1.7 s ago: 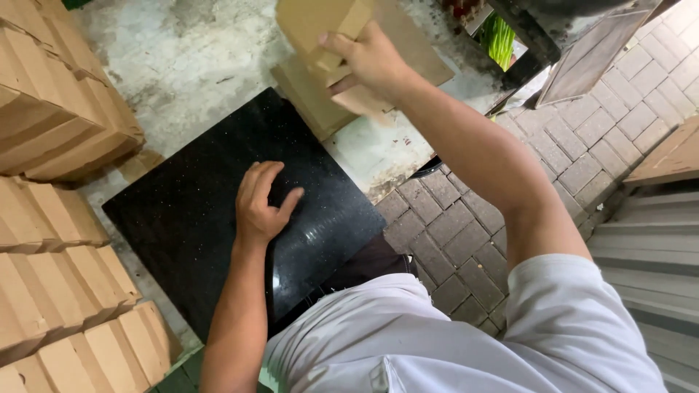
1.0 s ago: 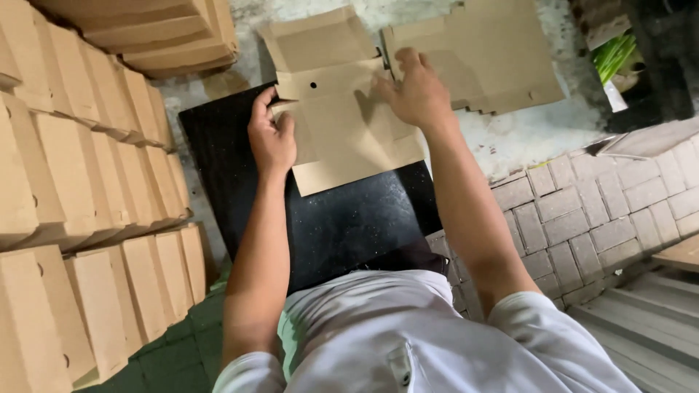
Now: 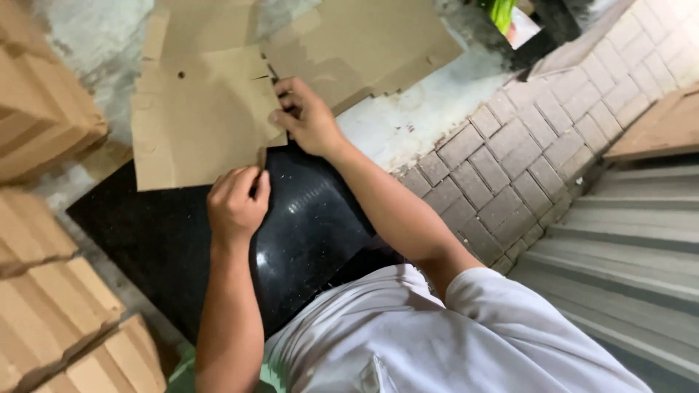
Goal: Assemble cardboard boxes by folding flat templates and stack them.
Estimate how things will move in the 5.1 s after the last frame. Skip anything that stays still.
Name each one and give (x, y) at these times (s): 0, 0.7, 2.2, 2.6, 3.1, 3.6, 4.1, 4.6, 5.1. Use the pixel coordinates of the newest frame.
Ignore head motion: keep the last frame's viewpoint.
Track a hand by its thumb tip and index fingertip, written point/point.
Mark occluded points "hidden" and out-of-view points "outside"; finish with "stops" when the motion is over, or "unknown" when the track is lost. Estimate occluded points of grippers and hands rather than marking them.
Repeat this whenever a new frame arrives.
brown cardboard box template: (205, 93) (160, 75) (169, 97) (171, 90) (201, 74) (181, 87) (198, 74) (173, 73) (188, 96)
left hand: (263, 168)/(260, 168) (245, 155)/(246, 152) (236, 151)/(239, 149) (239, 156)/(241, 155) (189, 164)/(160, 146) (170, 161)/(173, 161) (192, 153)/(191, 143) (218, 157)/(195, 147) (207, 149)/(189, 146)
right hand: (273, 112)/(274, 90) (248, 146)/(237, 107) (245, 160)/(248, 154) (241, 171)/(258, 155) (291, 106)/(282, 85) (241, 159)/(231, 123) (246, 145)/(246, 138) (234, 154)/(225, 144) (224, 149)/(221, 143)

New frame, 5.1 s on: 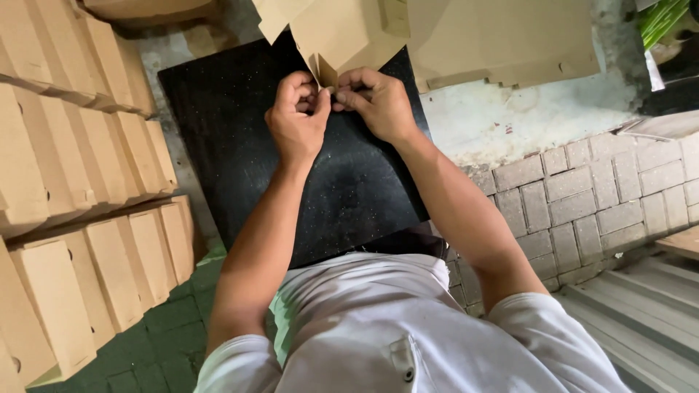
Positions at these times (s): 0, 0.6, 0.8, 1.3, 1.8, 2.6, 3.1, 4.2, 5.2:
brown cardboard box template: (333, 27) (330, 30) (338, 43) (341, 43) (331, 41) (310, 46) (305, 56) (342, 15) (400, 57)
left hand: (326, 89)/(313, 79) (332, 97)/(314, 104) (285, 95)/(281, 109) (302, 101)/(300, 93) outside (367, 60)/(369, 57) (359, 60)/(363, 46) (344, 54)/(306, 28) (358, 66)/(354, 64)
right hand: (339, 95)/(339, 87) (336, 111)/(316, 82) (372, 84)/(368, 81) (374, 65)/(401, 13) (362, 77)/(372, 28) (374, 54)/(372, 64) (374, 57)/(368, 39) (374, 66)/(379, 69) (376, 64)/(372, 59)

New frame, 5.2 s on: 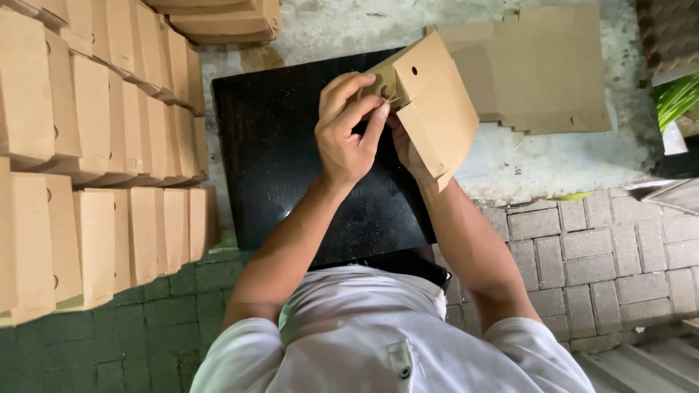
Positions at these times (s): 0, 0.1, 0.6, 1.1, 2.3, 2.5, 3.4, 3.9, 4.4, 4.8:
brown cardboard box template: (426, 100) (424, 102) (404, 94) (368, 121) (329, 95) (331, 91) (320, 112) (319, 104) (323, 107) (331, 100)
left hand: (388, 102)/(385, 100) (387, 106)/(385, 103) (402, 111)/(398, 110) (343, 105)/(337, 107) (407, 113)/(394, 106) (375, 109)/(367, 102) (383, 123)/(384, 124) (375, 126)/(369, 122) (377, 131)/(375, 128) (369, 124)/(368, 130)
right hand: (405, 104)/(402, 99) (406, 105)/(403, 97) (410, 103)/(415, 87) (419, 100)/(431, 57) (399, 116)/(399, 114) (400, 116)/(399, 114) (386, 120)/(389, 116) (382, 126)/(381, 123) (379, 128)/(380, 124) (367, 140)/(381, 128)

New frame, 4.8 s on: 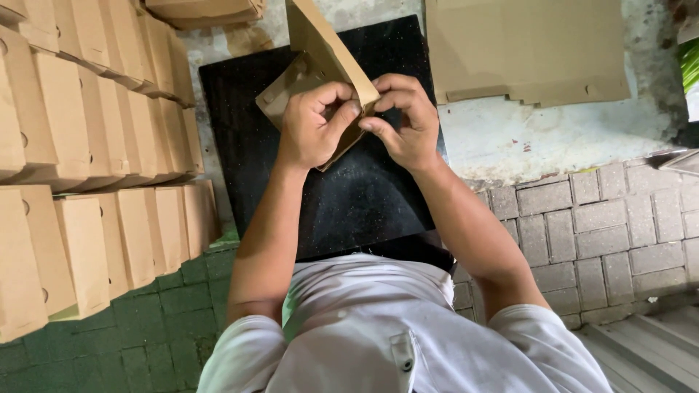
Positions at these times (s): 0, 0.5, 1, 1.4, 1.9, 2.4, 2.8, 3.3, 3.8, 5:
brown cardboard box template: (320, 76) (309, 88) (353, 121) (388, 124) (409, 64) (422, 75) (420, 68) (422, 67) (407, 68) (351, 73)
left hand: (363, 101)/(363, 108) (377, 100)/(359, 118) (364, 118)/(348, 130) (342, 106)/(352, 96) (357, 118)/(378, 96) (358, 101)/(361, 94) (365, 97)/(362, 88) (362, 92)/(367, 89) (366, 98)/(362, 93) (302, 94)/(295, 79)
right hand: (362, 119)/(377, 104) (360, 115)/(372, 108) (420, 82)/(428, 57) (442, 61)/(476, 33) (363, 118)/(375, 80) (376, 103)/(390, 99) (380, 97)/(380, 92) (381, 96)/(381, 90) (383, 102)/(375, 85) (409, 76)/(422, 49)

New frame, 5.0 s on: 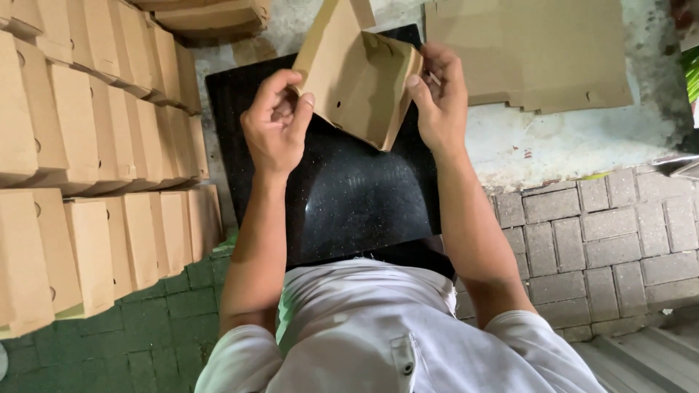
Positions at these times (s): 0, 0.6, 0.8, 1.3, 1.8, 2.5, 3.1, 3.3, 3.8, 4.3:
brown cardboard box template: (355, 74) (374, 92) (374, 90) (372, 89) (383, 84) (370, 59) outside outside hidden hidden
left hand: (306, 95)/(299, 80) (349, 126)/(341, 106) (345, 126)/(339, 105) (362, 125)/(341, 112) (381, 140)/(366, 99) (349, 111)/(347, 113) (348, 119)/(331, 88) (353, 124)/(346, 102) (346, 120)/(341, 111) (368, 134)/(365, 127)
right hand: (412, 77)/(425, 50) (390, 127)/(380, 83) (393, 125)/(385, 83) (385, 130)/(379, 81) (384, 129)/(397, 44) (447, 38)/outside unknown

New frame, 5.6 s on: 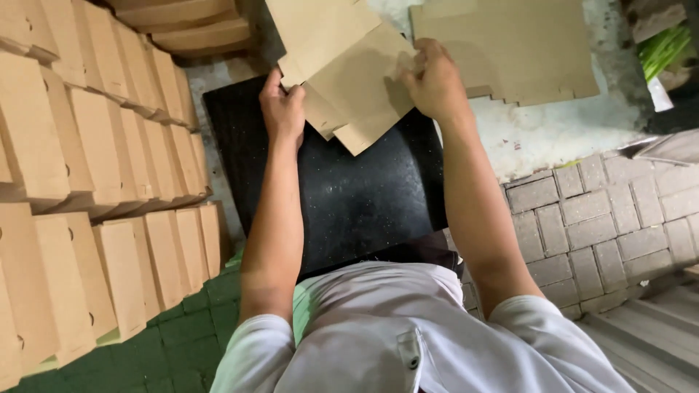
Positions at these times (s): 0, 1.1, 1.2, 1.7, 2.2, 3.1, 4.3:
brown cardboard box template: (344, 60) (331, 71) (332, 73) (321, 70) (321, 76) (368, 86) (367, 62)
left hand: (298, 90)/(299, 65) (364, 113)/(361, 119) (362, 112)/(362, 111) (355, 103)/(350, 96) (365, 100)/(360, 87) (312, 84)/(266, 69) (339, 99)/(328, 78)
right hand: (403, 68)/(419, 45) (386, 77)/(395, 77) (388, 77)/(398, 78) (365, 93)/(373, 87) (367, 95)/(374, 89) (429, 77)/(435, 72) (348, 107)/(347, 94)

